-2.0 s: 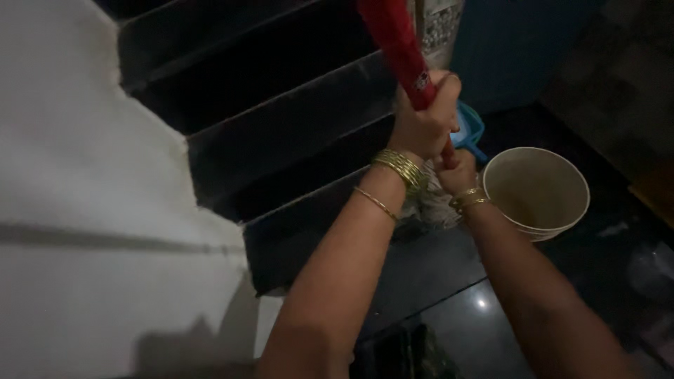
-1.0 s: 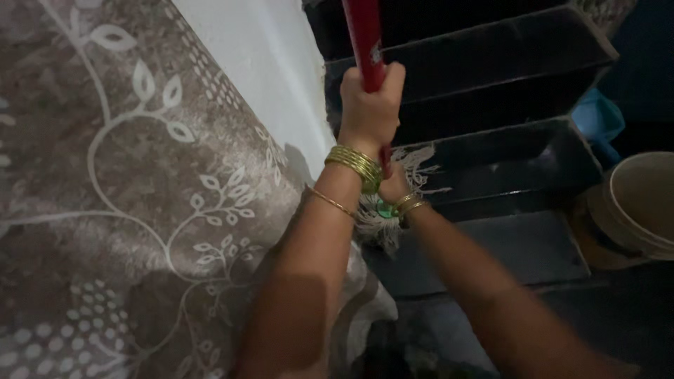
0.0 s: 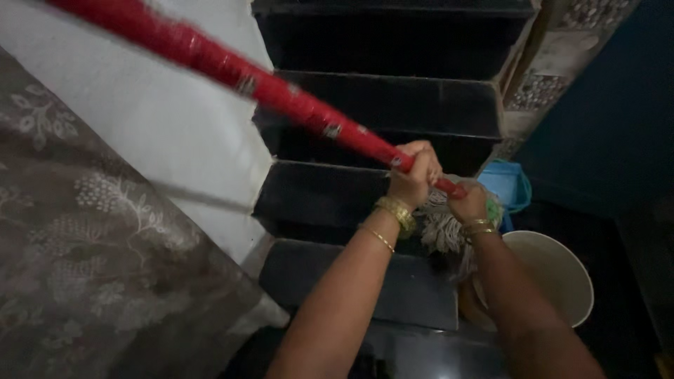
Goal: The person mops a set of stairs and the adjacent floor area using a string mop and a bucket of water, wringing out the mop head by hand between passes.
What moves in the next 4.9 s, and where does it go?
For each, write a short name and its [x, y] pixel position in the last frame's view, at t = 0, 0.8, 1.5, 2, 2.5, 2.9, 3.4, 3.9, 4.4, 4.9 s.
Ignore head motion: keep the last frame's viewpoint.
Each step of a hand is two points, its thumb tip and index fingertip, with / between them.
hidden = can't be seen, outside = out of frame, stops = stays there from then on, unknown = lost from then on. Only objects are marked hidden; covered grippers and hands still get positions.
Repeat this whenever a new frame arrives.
string mop with red handle: [396, 160] [424, 137] [405, 146] [404, 91] [404, 111] [363, 163] [235, 174] [298, 192] [388, 186] [269, 183]
left hand: [430, 150]/[429, 170] [440, 138]/[434, 162] [417, 165]/[402, 156] [437, 59]/[427, 66] [443, 96]/[434, 112] [384, 160]/[379, 176] [245, 167]/[243, 185] [287, 151]/[284, 168] [399, 133]/[390, 153] [294, 188]/[291, 224]
right hand: [449, 187]/[454, 188] [390, 207]/[400, 187] [385, 207]/[388, 191] [364, 191]/[368, 191] [369, 199]/[373, 201] [319, 212]/[319, 211] [254, 213]/[257, 214] [308, 213]/[325, 212] [381, 208]/[395, 224] [297, 224]/[304, 223]

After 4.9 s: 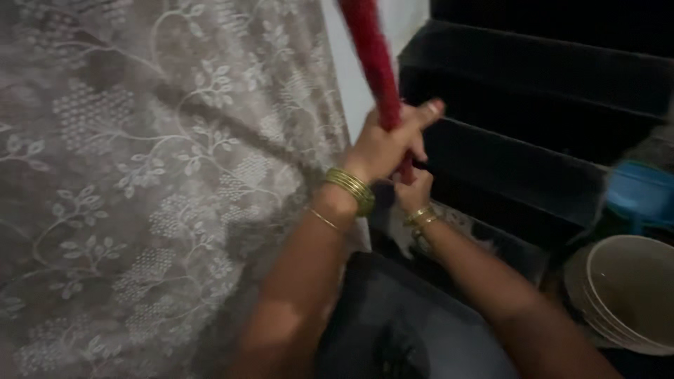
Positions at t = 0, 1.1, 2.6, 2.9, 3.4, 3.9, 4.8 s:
string mop with red handle: [391, 122] [432, 152] [407, 128] [375, 86] [401, 111] [494, 118] [486, 162]
left hand: [431, 114]/[415, 145] [442, 105]/[440, 128] [414, 122]/[405, 140] [377, 77]/[367, 95] [402, 105]/[393, 120] [506, 125]/[487, 136] [531, 107]/[533, 121]
right hand: [393, 172]/[398, 174] [429, 184]/[438, 189] [361, 159]/[363, 151] [346, 150]/[351, 132] [366, 156]/[372, 139] [434, 163]/[444, 140] [459, 195]/[468, 206]

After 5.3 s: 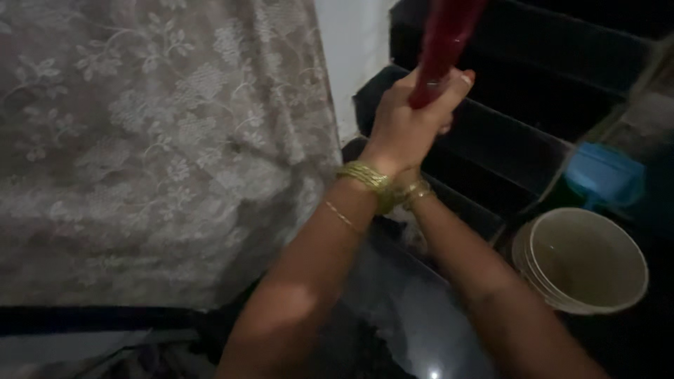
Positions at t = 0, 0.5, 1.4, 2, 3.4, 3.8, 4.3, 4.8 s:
string mop with red handle: [421, 99] [385, 122] [491, 144] [418, 62] [456, 131] [489, 6] [505, 79] [506, 100]
left hand: [460, 85]/[459, 94] [401, 39]/[404, 70] [565, 63]/[547, 85] [447, 37]/[429, 73] outside [495, 4]/[488, 11] outside outside/[549, 26]
right hand: [387, 127]/[388, 121] [378, 147]/[380, 151] [463, 169]/[466, 168] [390, 124]/[394, 122] [456, 91]/[469, 91] [382, 67]/[388, 61] [479, 102]/[492, 101] [486, 118]/[500, 129]

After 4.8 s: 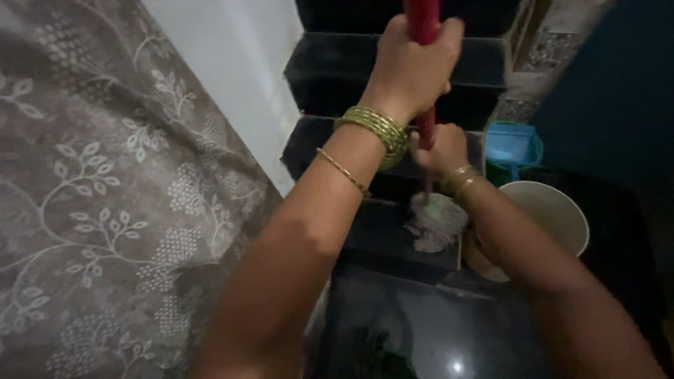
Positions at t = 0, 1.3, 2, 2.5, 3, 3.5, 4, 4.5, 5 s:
string mop with red handle: [427, 126] [414, 158] [308, 89] [309, 153] [341, 158] [439, 180] [493, 182] [474, 113] [481, 105]
left hand: [455, 25]/[449, 60] [441, 94]/[440, 109] [311, 81]/[311, 89] [316, 82]/[323, 110] [335, 94]/[342, 117] [493, 122]/[486, 132] [615, 101]/[576, 126] [521, 101]/[506, 123] [522, 100]/[505, 122]
right hand: [410, 140]/[426, 145] [409, 179]/[417, 189] [291, 156]/[290, 143] [293, 164]/[302, 168] [342, 178]/[354, 182] [412, 190]/[419, 193] [453, 165]/[458, 169] [427, 156]/[435, 145] [436, 138]/[441, 131]

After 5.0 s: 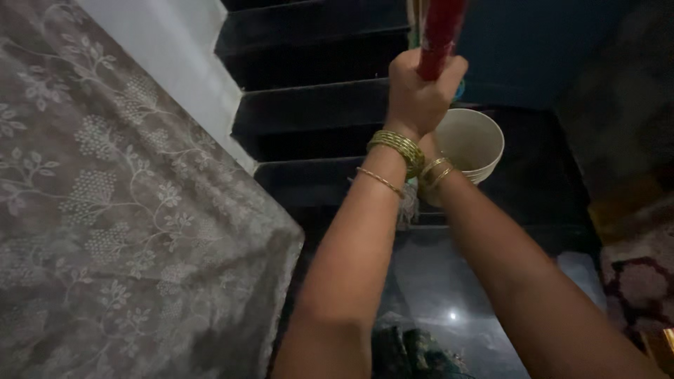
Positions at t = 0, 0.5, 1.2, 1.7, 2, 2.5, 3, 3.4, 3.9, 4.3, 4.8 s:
string mop with red handle: [429, 74] [433, 52] [451, 64] [442, 65] [455, 38] outside outside outside outside outside outside
left hand: [462, 61]/[452, 84] [465, 32]/[459, 58] [485, 38]/[485, 20] [386, 145]/[384, 135] [412, 164]/[404, 145] [459, 105]/[448, 98] [468, 75]/[440, 73] [501, 58]/[489, 50] outside outside outside
right hand: [395, 113]/[399, 106] [398, 106]/[401, 99] [409, 141]/[409, 134] [430, 72]/[440, 56] outside outside outside outside [475, 99]/[477, 66] [491, 93]/[496, 74] [481, 87]/[489, 81]

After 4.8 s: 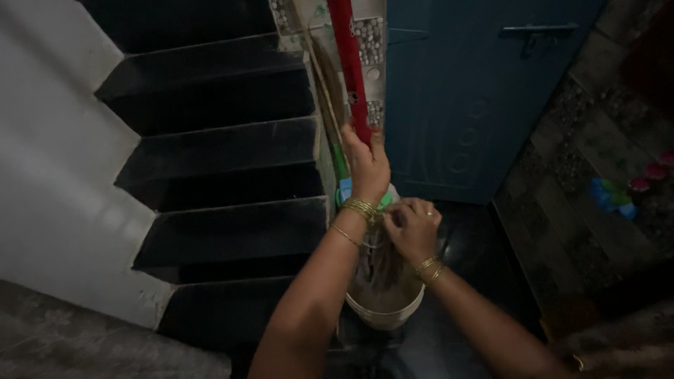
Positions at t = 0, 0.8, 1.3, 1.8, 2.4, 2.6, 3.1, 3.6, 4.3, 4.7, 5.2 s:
string mop with red handle: [358, 111] [306, 105] [264, 229] [359, 231] [360, 236] [368, 242] [378, 249] [377, 252] [383, 262] [369, 261] [376, 250]
left hand: [378, 130]/[356, 120] [342, 131]/[325, 126] [303, 199]/[312, 191] [353, 244]/[368, 244] [332, 157]/[369, 168] [367, 171]/[379, 181] [377, 197]/[396, 195] [366, 199]/[386, 195] [371, 202]/[390, 199] [384, 216]/[397, 223] [385, 241]/[396, 246]
right hand: [384, 217]/[391, 211] [413, 188]/[396, 221] [402, 162]/[385, 156] [392, 151]/[383, 152] [380, 173]/[368, 172] [379, 180]/[382, 196] [384, 172]/[403, 186] [418, 205]/[389, 201] [383, 195]/[390, 185] [366, 181]/[380, 181] [403, 196]/[382, 193]

